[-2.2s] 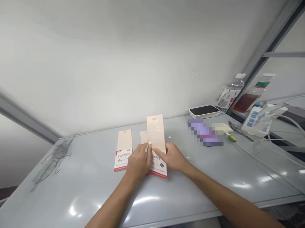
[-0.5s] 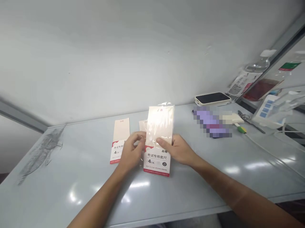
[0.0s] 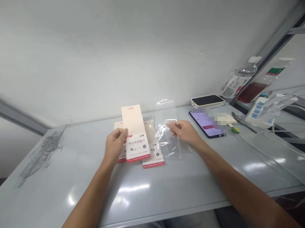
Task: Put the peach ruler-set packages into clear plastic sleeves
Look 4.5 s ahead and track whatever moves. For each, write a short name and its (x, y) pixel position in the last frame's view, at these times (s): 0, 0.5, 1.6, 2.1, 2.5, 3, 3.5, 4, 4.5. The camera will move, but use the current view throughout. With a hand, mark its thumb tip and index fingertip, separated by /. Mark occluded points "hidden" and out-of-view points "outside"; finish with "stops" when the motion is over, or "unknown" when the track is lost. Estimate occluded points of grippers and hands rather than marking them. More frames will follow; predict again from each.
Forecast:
peach ruler-set card: (135, 133) (119, 142) stops
peach ruler-set card: (152, 144) (152, 144) (158, 147) (159, 150) (153, 138) (154, 138) (122, 140) stops
clear plastic sleeve: (167, 130) (178, 134) (174, 131) (174, 131) hidden hidden hidden hidden hidden
clear plastic sleeve: (152, 144) (152, 144) (158, 147) (159, 149) (154, 138) (157, 138) (177, 133) stops
left hand: (128, 131)/(129, 137) (147, 143)/(139, 145) (149, 149)/(153, 146) (150, 149)/(155, 151) (141, 138)/(137, 130) (143, 136)/(146, 142) (115, 135)/(112, 141) (123, 135)/(113, 141) (125, 138)/(114, 142)
right hand: (169, 124)/(174, 134) (175, 125)/(180, 119) (156, 148)/(155, 155) (157, 149)/(158, 158) (156, 144)/(151, 144) (161, 131)/(160, 143) (177, 124)/(184, 129) (177, 126)/(185, 129) (173, 133)/(184, 133)

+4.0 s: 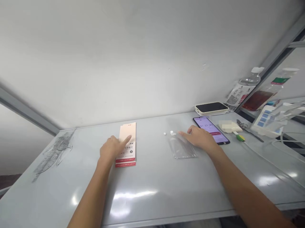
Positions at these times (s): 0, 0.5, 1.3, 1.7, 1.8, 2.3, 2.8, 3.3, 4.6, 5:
peach ruler-set card: (127, 143) (127, 144) (156, 147) (151, 145) (152, 145) (156, 148) (148, 141) (149, 142) (153, 143) (158, 151)
clear plastic sleeve: (182, 139) (182, 139) (178, 135) (182, 138) (182, 137) (176, 135) (170, 136) (173, 140) (163, 143) (162, 151)
left hand: (128, 137)/(119, 143) (130, 141)/(120, 144) (154, 146)/(156, 150) (150, 143)/(151, 148) (151, 143)/(152, 148) (153, 146)/(154, 149) (146, 140)/(149, 142) (147, 140)/(149, 142) (145, 138)/(151, 142) (153, 146)/(145, 155)
right hand: (181, 132)/(189, 135) (177, 138)/(188, 139) (177, 130)/(179, 130) (182, 130)/(182, 121) (183, 131)/(183, 119) (175, 131)/(170, 121) (177, 128)/(168, 129) (175, 128)/(167, 124) (164, 137)/(155, 139) (162, 141)/(156, 142)

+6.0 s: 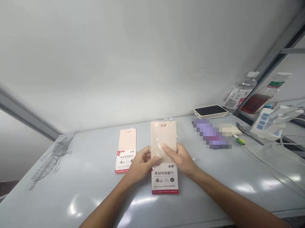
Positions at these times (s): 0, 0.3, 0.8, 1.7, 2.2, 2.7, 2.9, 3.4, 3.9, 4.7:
peach ruler-set card: (126, 150) (126, 150) (126, 150) (126, 150) (126, 150) (126, 150) (126, 150) (126, 152) (154, 155) (142, 148)
peach ruler-set card: (164, 156) (164, 161) (164, 162) (159, 153) (159, 158) (158, 158) (159, 151) (167, 166) stops
clear plastic sleeve: hidden hidden hidden hidden hidden (183, 140) (183, 140) (184, 138) (182, 140) (167, 149)
clear plastic sleeve: (165, 156) (165, 160) (165, 161) (160, 153) (160, 158) (158, 158) (159, 151) (167, 166) stops
left hand: (160, 156)/(157, 158) (160, 159)/(160, 165) (159, 158)/(159, 164) (149, 146)/(152, 155) (147, 145)/(151, 152) (158, 162)/(156, 148) (155, 154)/(151, 140) (132, 148)/(121, 149) (151, 149)/(151, 146) (140, 142)/(141, 138)
right hand: (163, 146)/(157, 148) (160, 152)/(157, 157) (160, 151)/(158, 159) (164, 143)/(160, 145) (161, 148)/(158, 150) (178, 140)/(188, 138) (180, 140)/(189, 137) (184, 129)/(187, 130) (181, 138)/(186, 142) (172, 148)/(163, 134)

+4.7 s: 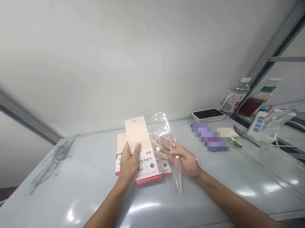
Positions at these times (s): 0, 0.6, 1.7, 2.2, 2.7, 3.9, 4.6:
peach ruler-set card: (142, 150) (143, 150) (148, 154) (150, 156) (150, 158) (159, 161) (159, 153)
clear plastic sleeve: (166, 151) (165, 152) (167, 154) (169, 156) (168, 156) (163, 161) (159, 153)
left hand: (140, 145)/(141, 141) (141, 146)/(141, 143) (148, 150)/(145, 137) (150, 153)/(136, 137) (150, 154)/(135, 139) (151, 152)/(147, 161) (153, 155)/(151, 161)
right hand: (171, 150)/(162, 137) (169, 149)/(160, 136) (165, 143)/(162, 134) (170, 138)/(166, 130) (171, 138)/(166, 130) (162, 147)/(156, 144) (156, 157)/(155, 160)

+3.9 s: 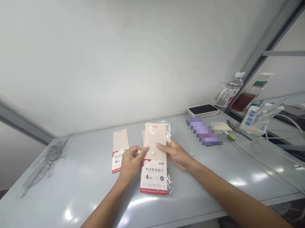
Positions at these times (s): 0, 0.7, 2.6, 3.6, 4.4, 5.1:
peach ruler-set card: (155, 158) (155, 150) (137, 138) stops
peach ruler-set card: (120, 149) (120, 149) (122, 150) (141, 143) (143, 143) (150, 146)
clear plastic sleeve: (159, 158) (155, 150) (137, 138) stops
clear plastic sleeve: hidden (177, 138) (177, 138) (167, 136) (162, 142) (163, 146)
left hand: (147, 149)/(143, 158) (149, 152)/(147, 158) (129, 152)/(116, 151) (143, 147)/(141, 143) (144, 147)/(140, 139) (143, 146)/(149, 145)
right hand: (158, 144)/(152, 141) (152, 154)/(151, 156) (164, 144)/(164, 146) (166, 139)/(166, 139) (166, 136)/(160, 127) (164, 136)/(156, 135)

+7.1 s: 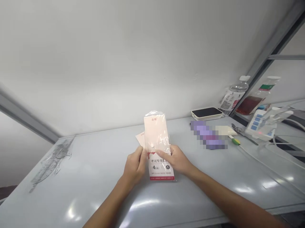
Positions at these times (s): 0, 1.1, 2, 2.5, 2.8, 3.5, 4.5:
peach ruler-set card: (158, 147) (155, 152) (153, 151) (154, 155) (153, 155) (154, 154) (159, 154)
clear plastic sleeve: (160, 146) (155, 151) (154, 151) (155, 155) (154, 155) (155, 154) (159, 154)
left hand: (147, 151)/(144, 162) (151, 152)/(152, 159) (147, 148)/(144, 157) (152, 154)/(145, 164) (150, 154)/(145, 156) (149, 156)/(144, 156) (151, 155)/(153, 155)
right hand: (157, 151)/(154, 154) (155, 159)/(152, 159) (158, 152)/(160, 151) (158, 157)/(168, 165) (158, 158)/(169, 166) (158, 159)/(169, 169) (161, 162)/(157, 162)

